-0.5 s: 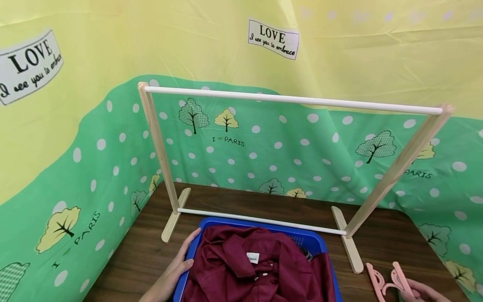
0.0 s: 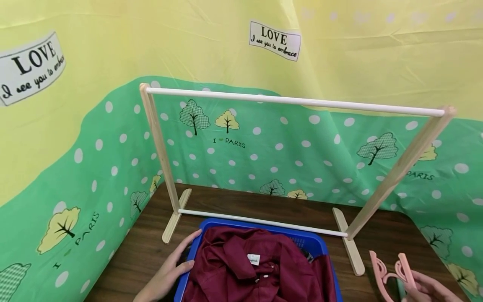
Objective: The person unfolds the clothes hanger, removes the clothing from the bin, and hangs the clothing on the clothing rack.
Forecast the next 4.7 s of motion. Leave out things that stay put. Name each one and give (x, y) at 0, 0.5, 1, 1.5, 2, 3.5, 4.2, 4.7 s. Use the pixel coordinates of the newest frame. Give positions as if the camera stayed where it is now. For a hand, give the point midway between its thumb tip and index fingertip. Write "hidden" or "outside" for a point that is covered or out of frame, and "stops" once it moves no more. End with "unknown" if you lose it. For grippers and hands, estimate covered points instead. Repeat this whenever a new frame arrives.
pink folding clothes hanger: hidden (388, 277) (362, 269) (338, 264) (296, 257) (271, 246) (270, 241) (272, 230)
left hand: (204, 246) (199, 241) (204, 231) (224, 234) (256, 237) (240, 222) (225, 229) (225, 232)

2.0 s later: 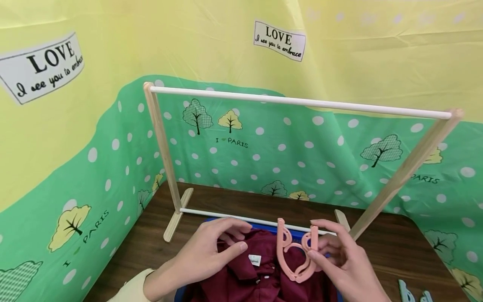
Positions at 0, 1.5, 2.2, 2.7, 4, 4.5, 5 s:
pink folding clothes hanger: (297, 258) (272, 248) (272, 242) (274, 231) (281, 228) (283, 232) (278, 239)
left hand: (258, 238) (242, 223) (227, 229) (227, 232) (233, 238) (241, 241) (262, 249)
right hand: (319, 238) (324, 237) (343, 240) (349, 238) (325, 248) (322, 256) (319, 260)

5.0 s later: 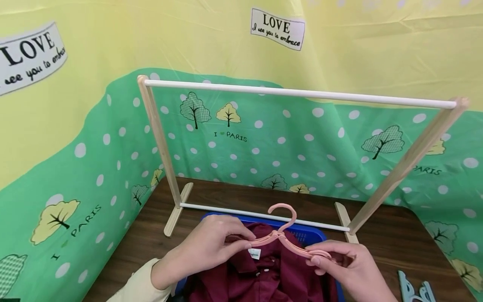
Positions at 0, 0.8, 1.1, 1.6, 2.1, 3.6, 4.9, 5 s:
pink folding clothes hanger: (278, 234) (279, 233) (278, 235) (278, 238) (291, 232) (291, 226) (278, 241) (278, 240)
left hand: (261, 245) (248, 230) (249, 226) (249, 227) (216, 214) (217, 236) (228, 245) (228, 244)
right hand: (318, 254) (319, 255) (320, 255) (322, 255) (334, 251) (331, 246) (324, 252) (324, 252)

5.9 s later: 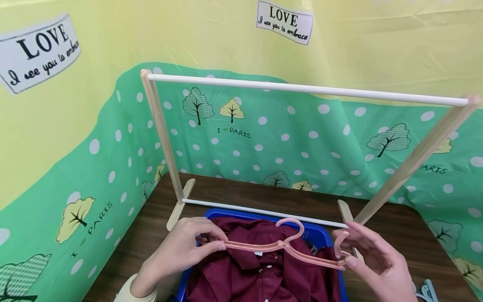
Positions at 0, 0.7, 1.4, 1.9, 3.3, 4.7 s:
pink folding clothes hanger: (283, 244) (283, 243) (272, 223) (259, 204) (279, 212) (311, 221)
left hand: (233, 247) (233, 245) (223, 231) (211, 219) (231, 224) (255, 229)
right hand: (354, 238) (358, 243) (382, 234) (372, 232) (352, 232) (326, 226)

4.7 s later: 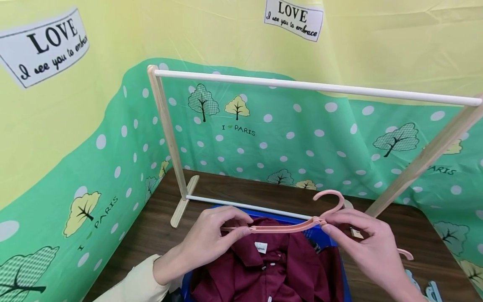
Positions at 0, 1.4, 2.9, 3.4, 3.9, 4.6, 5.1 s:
pink folding clothes hanger: (317, 221) (377, 233) (317, 232) (298, 231) (288, 234) (290, 235) (292, 232)
maroon collared shirt: (264, 263) (264, 263) (265, 267) (270, 272) (271, 273) (270, 273) (267, 271)
left hand: (260, 228) (250, 235) (266, 239) (283, 243) (291, 245) (281, 236) (269, 244)
right hand: (332, 226) (390, 236) (330, 236) (309, 237) (298, 239) (301, 238) (304, 237)

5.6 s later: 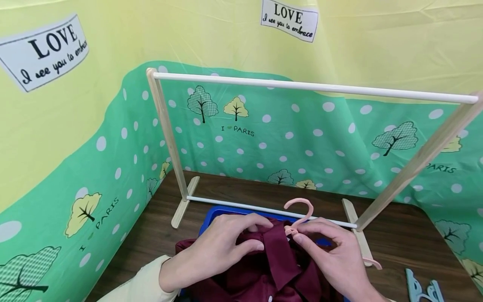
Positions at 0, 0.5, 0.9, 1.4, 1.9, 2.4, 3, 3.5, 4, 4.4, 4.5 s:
pink folding clothes hanger: (291, 230) (289, 230) (287, 234) (285, 234) (271, 218) (258, 208) (256, 204) stops
maroon collared shirt: (266, 271) (266, 272) (265, 273) (264, 274) (258, 269) (255, 263) stops
left hand: (278, 239) (282, 241) (284, 244) (284, 240) (271, 226) (258, 216) (256, 212) stops
right hand: (301, 235) (298, 235) (297, 238) (295, 240) (322, 227) (370, 227) (318, 265) (309, 271) (316, 278) (323, 279) (326, 278)

